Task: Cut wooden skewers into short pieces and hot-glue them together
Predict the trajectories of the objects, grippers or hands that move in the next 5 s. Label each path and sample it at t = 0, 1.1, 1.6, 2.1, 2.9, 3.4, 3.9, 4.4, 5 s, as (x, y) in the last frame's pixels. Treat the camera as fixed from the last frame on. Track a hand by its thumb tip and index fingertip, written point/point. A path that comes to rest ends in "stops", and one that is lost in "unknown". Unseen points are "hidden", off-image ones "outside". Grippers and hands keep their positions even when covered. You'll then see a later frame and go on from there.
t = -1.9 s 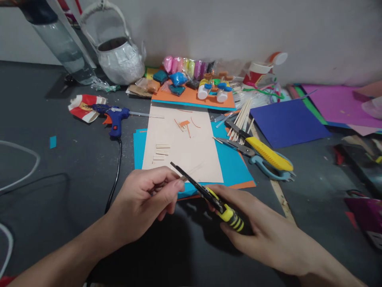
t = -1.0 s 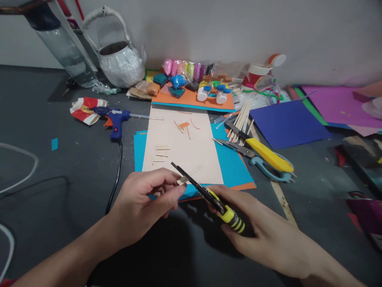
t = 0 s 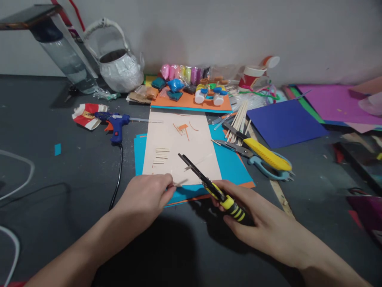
yellow and black scissors: (215, 190) (208, 203) (208, 201) (210, 205) stops
flat wooden stick: (198, 163) (187, 174) (188, 173) (187, 173) (185, 175) (184, 174) stops
left hand: (171, 186)/(167, 193) (174, 183)/(173, 204) (173, 180)/(174, 199) (173, 185)/(178, 194) (174, 185)/(173, 198) (173, 185)/(168, 204) (173, 184)/(174, 196) (171, 184)/(173, 199) (173, 183)/(171, 199)
right hand: (225, 214)/(205, 186) (226, 227)/(202, 194) (225, 227)/(201, 192) (226, 229)/(199, 197) (225, 231)/(201, 211) (221, 231)/(198, 202) (223, 232)/(198, 209) (218, 231)/(196, 201) (218, 230)/(194, 198)

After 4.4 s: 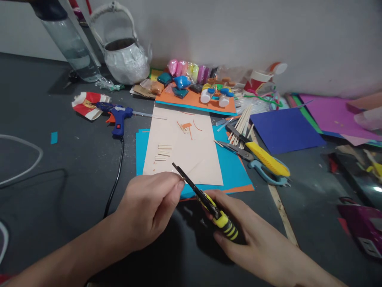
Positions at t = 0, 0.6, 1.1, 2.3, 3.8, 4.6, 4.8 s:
left hand: (177, 182)/(177, 197) (179, 182)/(175, 197) (178, 181)/(174, 200) (177, 179)/(175, 192) (177, 177)/(176, 190) (177, 176)/(172, 198) (178, 176)/(177, 188)
right hand: (219, 231)/(198, 201) (219, 231)/(196, 198) (222, 233)/(198, 206) (217, 227)/(199, 204) (218, 229)/(198, 209) (217, 227)/(199, 208) (217, 227)/(198, 204)

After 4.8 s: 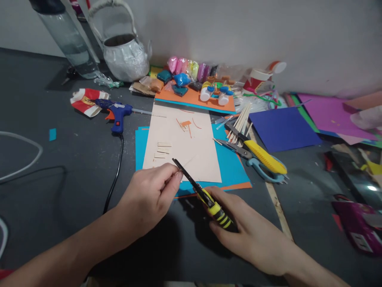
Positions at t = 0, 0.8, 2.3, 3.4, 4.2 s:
yellow and black scissors: (207, 199) (208, 199) (214, 208) (213, 207) (214, 203)
flat wooden stick: (187, 163) (187, 165) (195, 170) (192, 170) (197, 168)
left hand: (177, 172)/(177, 184) (179, 172)/(172, 195) (181, 182)/(174, 200) (178, 184)/(173, 202) (192, 191)/(182, 194)
right hand: (215, 222)/(197, 200) (212, 222)/(197, 194) (219, 234)/(202, 192) (217, 231)/(202, 190) (218, 224)/(196, 192)

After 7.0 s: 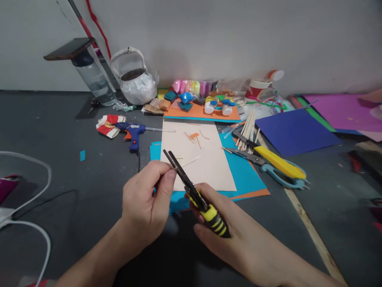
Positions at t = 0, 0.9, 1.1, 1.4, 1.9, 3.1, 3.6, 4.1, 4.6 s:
yellow and black scissors: (197, 197) (198, 193) (195, 190) (194, 189) (200, 196) (199, 192) (191, 190) (204, 192) (234, 172)
flat wooden stick: (187, 163) (190, 160) (190, 159) (189, 158) (188, 161) (190, 159) (184, 160) (191, 158) (183, 156)
left hand: (169, 173)/(175, 182) (245, 259)/(213, 190) (227, 231)/(208, 193) (223, 222)/(208, 189) (173, 172)/(176, 168) (224, 222)/(197, 171) (219, 212)/(206, 190) (177, 173)/(172, 160) (165, 166)/(169, 168)
right hand: (197, 224)/(190, 211) (193, 218)/(189, 205) (191, 216)/(186, 203) (191, 214)/(186, 201) (198, 221)/(195, 214) (200, 223)/(193, 207) (191, 222)/(182, 202) (203, 214)/(198, 208) (228, 187)/(227, 172)

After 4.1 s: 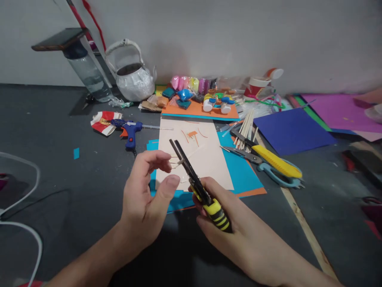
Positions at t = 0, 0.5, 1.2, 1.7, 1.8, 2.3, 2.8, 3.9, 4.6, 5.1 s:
yellow and black scissors: (201, 191) (232, 171) (240, 168) (240, 168) (240, 168) (240, 168) (240, 168) (236, 178) (221, 209) (221, 207)
flat wooden stick: (189, 156) (181, 154) (198, 179) (195, 182) (195, 182) (195, 182) (196, 181) (202, 172) stops
left hand: (174, 172)/(169, 159) (162, 165)/(166, 167) (193, 183)/(196, 187) (191, 184)/(188, 192) (190, 184)/(186, 192) (191, 183)/(188, 194) (194, 179)/(193, 187) (181, 180)/(189, 181) (184, 184)/(187, 190) (185, 183)/(187, 193)
right hand: (200, 214)/(196, 208) (225, 185)/(225, 171) (207, 183)/(201, 186) (206, 186)/(203, 191) (204, 185)/(202, 189) (204, 187)/(201, 190) (205, 180)/(203, 186) (248, 196)/(240, 175) (233, 231)/(209, 192) (232, 230)/(210, 193)

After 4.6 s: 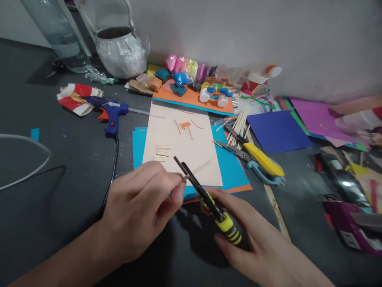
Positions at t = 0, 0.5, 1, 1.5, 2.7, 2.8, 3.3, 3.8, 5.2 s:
yellow and black scissors: (213, 209) (213, 206) (213, 204) (213, 204) (209, 188) (210, 188) (199, 177) (215, 185) (193, 201)
flat wooden stick: (197, 170) (196, 167) (197, 166) (195, 166) (207, 148) (212, 148) (202, 140) (218, 145) (188, 161)
left hand: (176, 181)/(179, 189) (178, 181)/(179, 192) (178, 181)/(177, 192) (177, 177)/(175, 188) outside/(206, 172) (242, 276)/(210, 181) (188, 174)/(206, 195) (213, 204)/(210, 185) (166, 171)/(174, 179)
right hand: (222, 230)/(202, 190) (221, 229)/(202, 190) (219, 226)/(202, 190) (217, 226)/(200, 191) (205, 213)/(193, 185) (199, 210)/(189, 184) (186, 197)/(183, 191) (198, 201)/(192, 186) (195, 226)/(190, 216)

